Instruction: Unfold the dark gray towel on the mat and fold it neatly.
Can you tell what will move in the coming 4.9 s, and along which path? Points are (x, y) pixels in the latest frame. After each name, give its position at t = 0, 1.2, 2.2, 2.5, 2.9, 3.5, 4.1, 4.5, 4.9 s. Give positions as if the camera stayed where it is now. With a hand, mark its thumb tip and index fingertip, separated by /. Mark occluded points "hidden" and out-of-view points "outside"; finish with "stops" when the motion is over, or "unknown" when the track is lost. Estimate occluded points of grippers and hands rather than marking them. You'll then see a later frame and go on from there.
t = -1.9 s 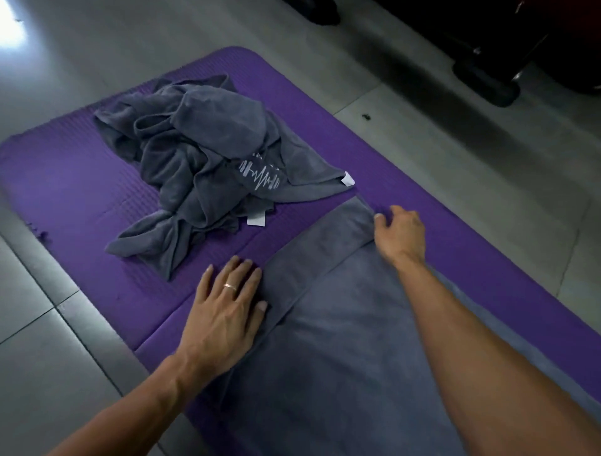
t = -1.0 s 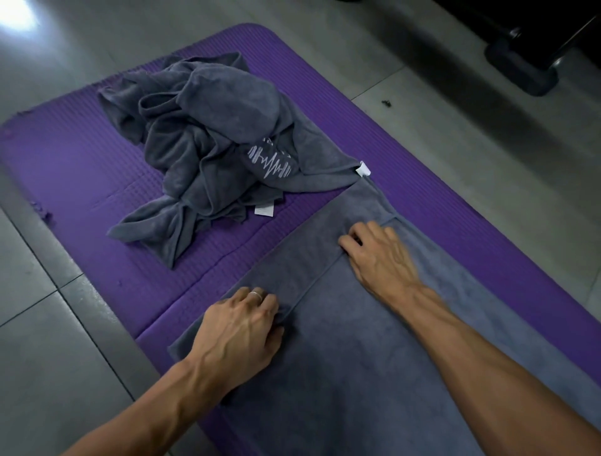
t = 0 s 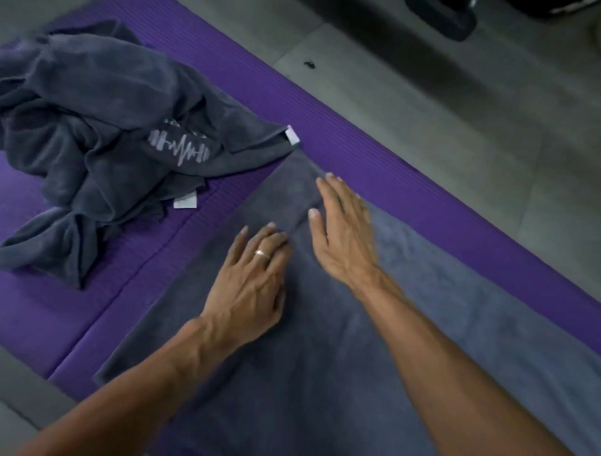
dark gray towel with white logo: (394, 367) (446, 417) (488, 426) (501, 440) outside outside (528, 454) outside outside
left hand: (278, 280)/(284, 250) (455, 387)/(455, 346) outside outside outside outside outside outside outside
right hand: (314, 210)/(322, 182) outside/(512, 455) outside outside outside outside outside outside outside

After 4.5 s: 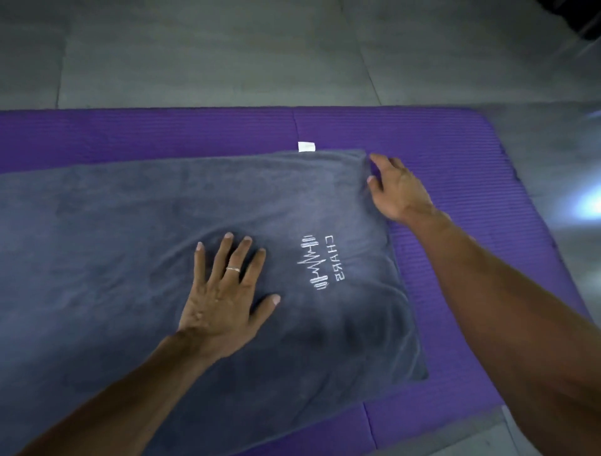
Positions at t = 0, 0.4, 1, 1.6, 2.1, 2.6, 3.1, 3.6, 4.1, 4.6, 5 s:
dark gray towel with white logo: (169, 291) (231, 273) (192, 272) (145, 284) outside outside outside outside outside outside outside
left hand: (278, 296)/(258, 253) (392, 269)/(421, 254) (352, 245)/(329, 262) (290, 290)/(290, 287) (27, 369)/(39, 359) outside outside outside outside outside outside
right hand: (371, 177)/(375, 157) (414, 230)/(426, 203) (350, 203)/(348, 200) (316, 209)/(320, 205) (97, 186)/(104, 175) outside outside outside outside outside outside

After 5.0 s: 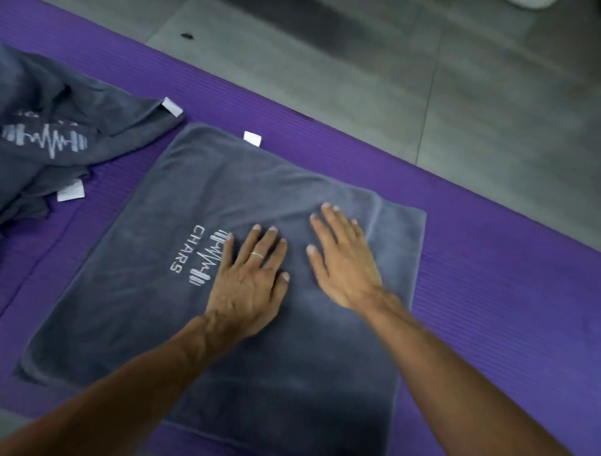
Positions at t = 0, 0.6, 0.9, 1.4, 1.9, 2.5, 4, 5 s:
dark gray towel with white logo: (249, 291) (258, 296) (273, 301) (286, 306) (257, 294) (201, 286) (187, 263) (194, 256)
left hand: (282, 276)/(275, 246) (353, 360)/(341, 309) (400, 447)/(396, 375) (388, 437)/(374, 422) (299, 361)/(310, 354) (116, 311)/(120, 322) (179, 291)/(136, 241) (240, 372)/(238, 309)
right hand: (311, 248)/(315, 220) (384, 306)/(379, 270) (399, 316)/(388, 280) (431, 296)/(421, 260) (411, 262)/(401, 257) (275, 158)/(293, 152) (166, 172)/(176, 142) (296, 179)/(300, 172)

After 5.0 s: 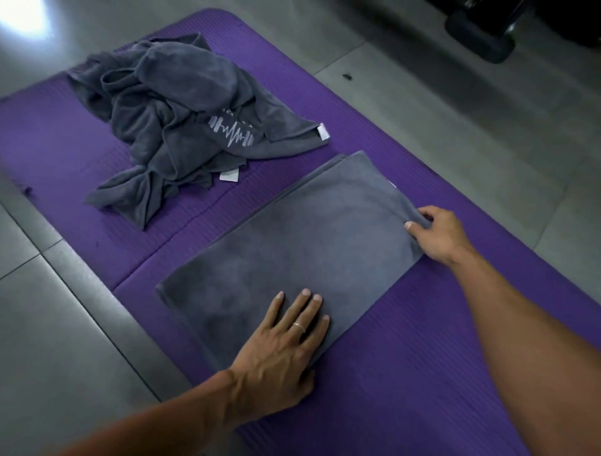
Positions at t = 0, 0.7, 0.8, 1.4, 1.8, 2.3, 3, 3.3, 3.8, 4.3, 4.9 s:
dark gray towel with white logo: (296, 259) (378, 314) (376, 310) (396, 355) (386, 341) (384, 340) (377, 338) (384, 349) (424, 365) (478, 419) (459, 387)
left hand: (307, 378)/(319, 320) (309, 327)/(313, 314) (307, 327)/(311, 311) (323, 296)/(329, 284) (320, 289)/(325, 277) (345, 344)/(344, 289) (309, 310)/(295, 266) (302, 302)/(282, 298) (352, 258)/(349, 282) (479, 426)/(456, 407) (422, 426)/(444, 424)
right hand: (407, 223)/(410, 218) (392, 410)/(415, 345) (422, 389)/(419, 342) (491, 356)/(495, 357) (478, 338)/(478, 323) (365, 328)/(374, 294) (445, 354)/(465, 326) (361, 354)/(379, 317) (330, 330)/(356, 294) (528, 413)/(512, 383) (503, 373)/(525, 371)

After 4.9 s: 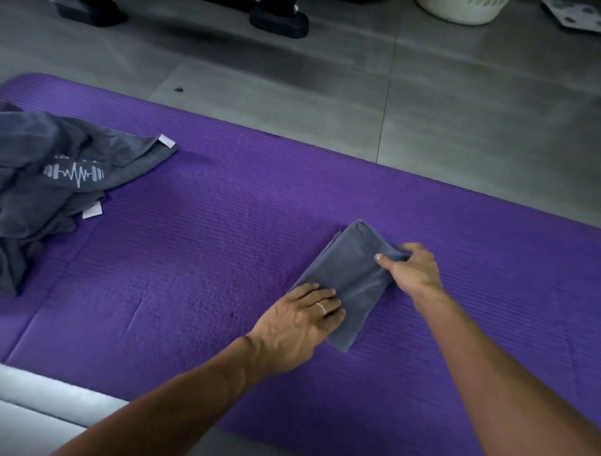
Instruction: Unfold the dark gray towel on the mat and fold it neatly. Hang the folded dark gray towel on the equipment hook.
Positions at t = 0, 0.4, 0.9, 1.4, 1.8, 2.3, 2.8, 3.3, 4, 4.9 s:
dark gray towel with white logo: (346, 282) (340, 283) (342, 280) (345, 265) (325, 220) hidden hidden hidden hidden hidden
left hand: (318, 320)/(339, 312) (322, 340)/(336, 311) (324, 342)/(339, 309) (327, 301)/(329, 273) (314, 213)/(311, 198) unknown
right hand: (374, 256)/(393, 247) (338, 285)/(324, 259) (360, 288)/(345, 260) (365, 322)/(360, 260) (355, 230)/(358, 213) unknown

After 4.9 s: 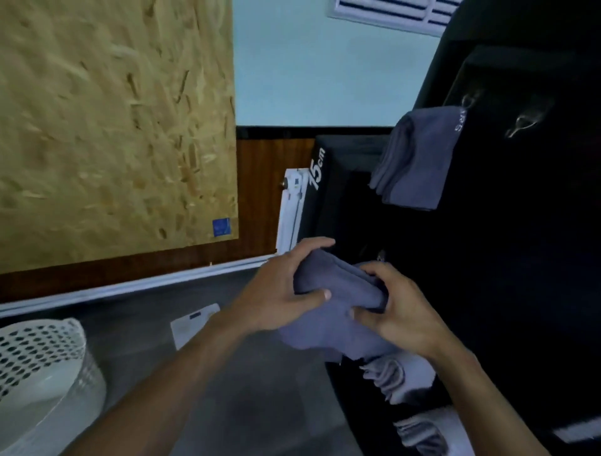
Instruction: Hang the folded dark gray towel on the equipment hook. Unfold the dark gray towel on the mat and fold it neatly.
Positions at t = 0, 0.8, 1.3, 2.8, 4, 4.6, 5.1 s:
dark gray towel with white logo: (336, 306) (428, 192) (458, 173) (438, 147) hidden hidden hidden
left hand: (332, 290)/(335, 239) (444, 163)/(449, 167) (492, 136)/(493, 133) (330, 153)/(334, 151) outside unknown
right hand: (352, 308)/(352, 279) (476, 168)/(466, 172) (526, 152)/(516, 146) (345, 131)/(356, 121) outside unknown

